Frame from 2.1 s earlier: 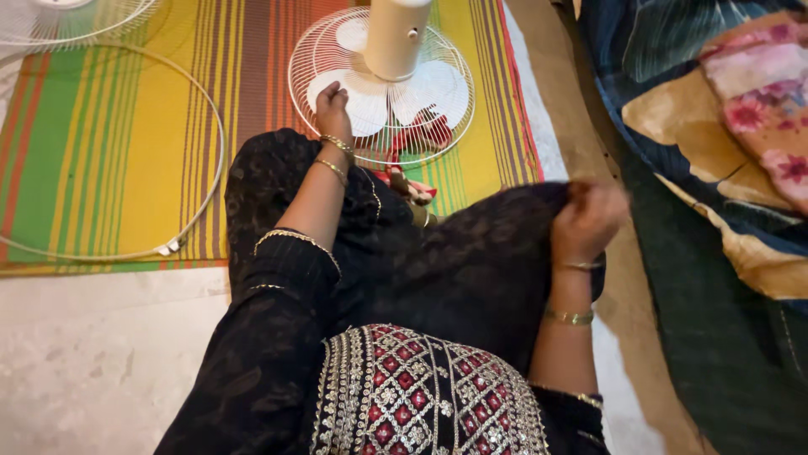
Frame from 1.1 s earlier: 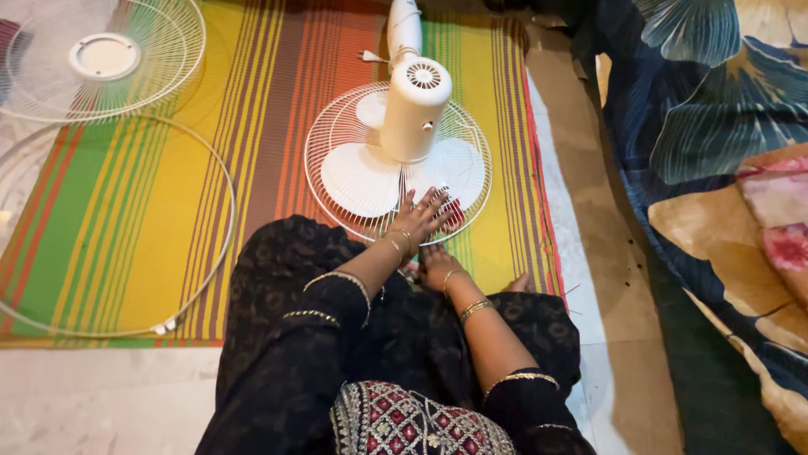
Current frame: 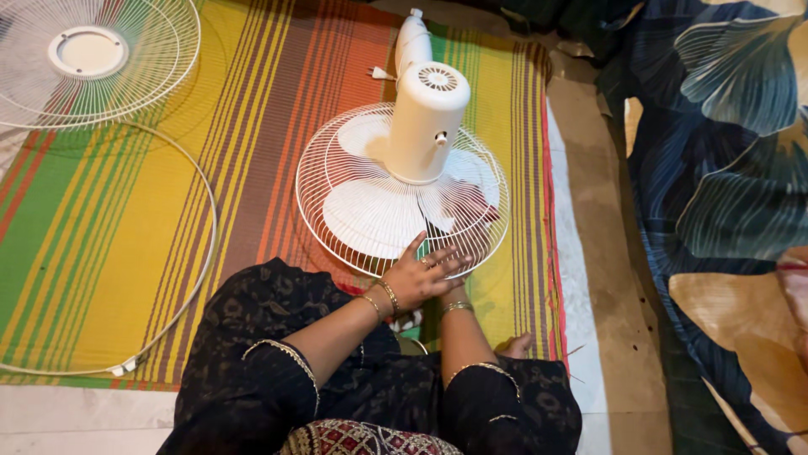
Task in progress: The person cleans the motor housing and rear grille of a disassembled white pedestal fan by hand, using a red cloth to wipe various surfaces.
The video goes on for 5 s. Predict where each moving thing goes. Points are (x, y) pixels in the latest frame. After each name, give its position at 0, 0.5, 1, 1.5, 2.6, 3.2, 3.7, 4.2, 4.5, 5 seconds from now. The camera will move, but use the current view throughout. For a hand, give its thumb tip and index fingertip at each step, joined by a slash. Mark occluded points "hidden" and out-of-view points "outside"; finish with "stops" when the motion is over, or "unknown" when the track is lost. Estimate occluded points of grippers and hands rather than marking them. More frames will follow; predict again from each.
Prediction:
red patterned cloth: hidden hidden (407, 238) (425, 231) (450, 224) (459, 228) (447, 257) (444, 249) (445, 250) (451, 252)
left hand: (436, 287)/(464, 277) (429, 299)/(457, 291) (427, 295)/(451, 285) (417, 302)/(446, 294) (424, 301)/(451, 292) (419, 297)/(437, 294) (428, 291)/(443, 287) (427, 295)/(440, 290) (424, 292)/(440, 290) (426, 288)/(446, 286)

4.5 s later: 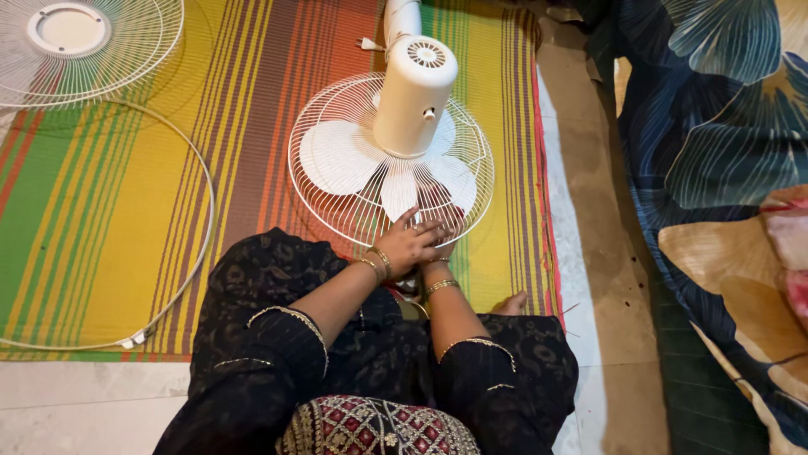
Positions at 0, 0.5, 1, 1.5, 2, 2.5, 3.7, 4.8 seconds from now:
red patterned cloth: (439, 215) (444, 218) (454, 236) (453, 249) (512, 243) (606, 291) (460, 252) (436, 257)
left hand: (419, 256)/(435, 254) (422, 253)/(441, 250) (418, 253)/(443, 245) (410, 249)/(444, 225) (400, 238)/(443, 221) (406, 237)/(441, 218) (444, 218)/(446, 219) (414, 228)/(413, 224)
right hand: (409, 234)/(422, 210) (418, 220)/(438, 199) (447, 215)/(477, 212) (482, 243)/(487, 247) (563, 251)/(562, 243) (786, 309)/(786, 288) (496, 215)/(465, 223) (421, 246)/(421, 246)

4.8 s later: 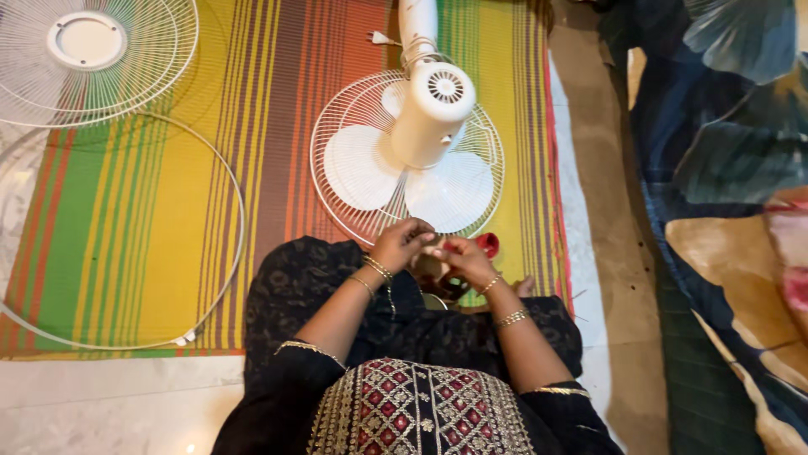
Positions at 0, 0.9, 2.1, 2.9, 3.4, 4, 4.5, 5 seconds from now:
red patterned cloth: (452, 263) (445, 246) (442, 235) (446, 233) (460, 228) (465, 234) stops
left hand: (431, 237)/(429, 231) (413, 203)/(403, 202) (419, 189)/(414, 192) (409, 181)/(371, 152) (409, 184)/(374, 152) (409, 187)/(379, 152) (413, 184)/(382, 147) (421, 196)/(381, 147)
right hand: (437, 250)/(437, 249) (427, 211)/(427, 204) (420, 190)/(420, 175) (420, 177)/(425, 177) (415, 184)/(416, 182) (416, 187)/(414, 185) (424, 199)/(420, 192) (425, 204)/(425, 196)

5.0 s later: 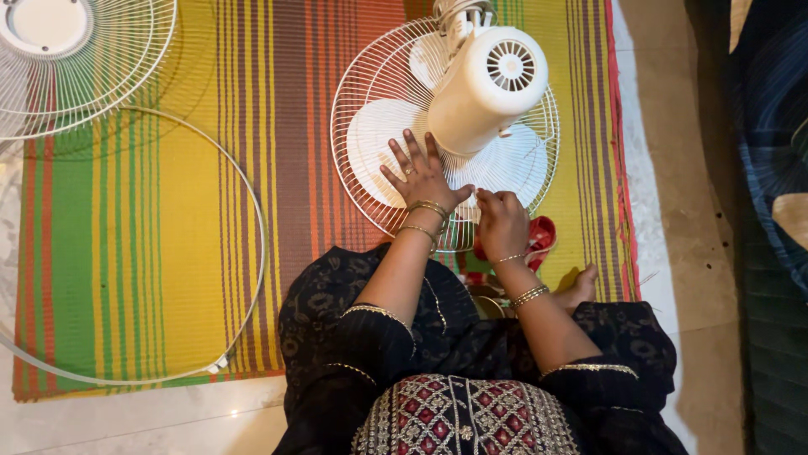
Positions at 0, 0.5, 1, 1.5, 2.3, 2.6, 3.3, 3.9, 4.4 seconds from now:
red patterned cloth: (533, 239) (536, 245) (531, 238) (533, 244) (537, 251) (534, 244) (516, 255) (531, 257) (529, 249)
left hand: (475, 192)/(425, 132) (480, 195)/(430, 136) (480, 214)/(443, 149) (474, 226)/(444, 157) (462, 250)/(442, 173) (466, 245)/(445, 176) (475, 222)/(445, 173) (480, 233)/(447, 167) (476, 241)/(449, 166)
right hand: (480, 203)/(480, 193) (487, 225)/(484, 213) (482, 234)/(483, 218) (486, 239)/(484, 224) (491, 243)/(486, 230) (488, 239)/(485, 233) (497, 218)/(501, 217) (487, 216)/(487, 210) (469, 178)/(469, 176)

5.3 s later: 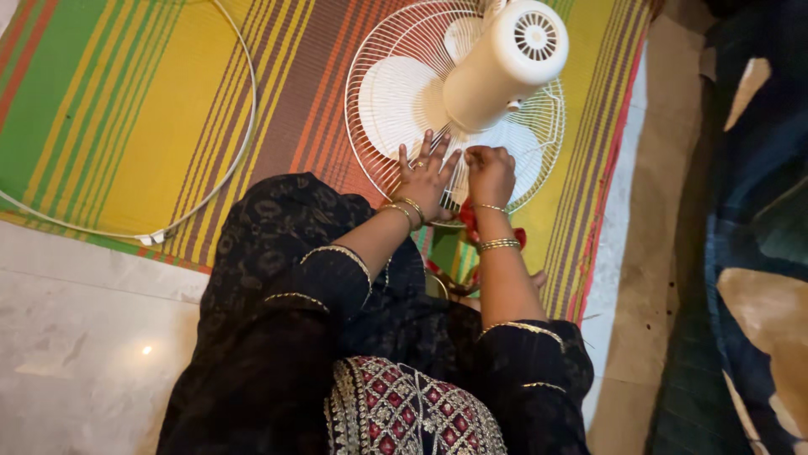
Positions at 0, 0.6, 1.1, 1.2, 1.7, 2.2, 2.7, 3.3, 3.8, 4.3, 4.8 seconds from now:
red patterned cloth: (486, 238) (505, 248) (512, 245) (513, 245) (503, 254) (493, 255) (575, 250) (546, 263) (553, 242) (549, 234) (526, 249)
left hand: (450, 221)/(459, 148) (457, 220)/(461, 151) (446, 220)/(464, 160) (447, 209)/(468, 160) (440, 208)/(458, 163) (447, 209)/(451, 166) (479, 233)/(464, 220) (445, 222)/(444, 218) (442, 224)/(441, 220) (477, 267)/(478, 229) (479, 216)/(481, 220)
right hand: (468, 156)/(471, 152) (467, 194)/(470, 193) (470, 212)/(472, 211) (471, 219)/(473, 219) (436, 249)/(436, 240) (509, 239)/(516, 240) (661, 254)/(664, 264) (614, 232)/(640, 222) (498, 244)/(496, 222) (488, 230)/(489, 225) (504, 223)/(484, 241)

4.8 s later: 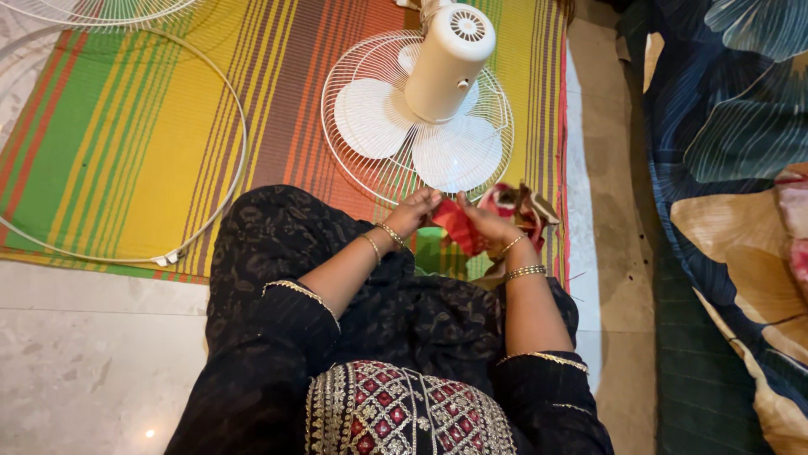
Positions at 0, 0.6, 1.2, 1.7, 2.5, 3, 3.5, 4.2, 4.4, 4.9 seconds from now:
red patterned cloth: (486, 217) (494, 218) (504, 213) (502, 214) (506, 220) (507, 205) (504, 202) (512, 208) (510, 210) (513, 219)
left hand: (439, 196)/(443, 201) (441, 218)/(444, 218) (440, 284)/(447, 273) (432, 206)/(421, 206) (426, 183)/(428, 165) (430, 199)/(419, 149) (422, 211)/(424, 165) (419, 218)/(424, 166) (424, 208)/(426, 161) (438, 193)/(424, 154)
right hand: (461, 196)/(450, 220) (461, 201)/(453, 198) (469, 189)/(478, 172) (468, 196)/(467, 181) (446, 176)/(446, 174) (441, 129)/(447, 128) (434, 128)/(440, 128) (436, 142)/(441, 144) (439, 149)/(444, 148) (453, 178)/(458, 178)

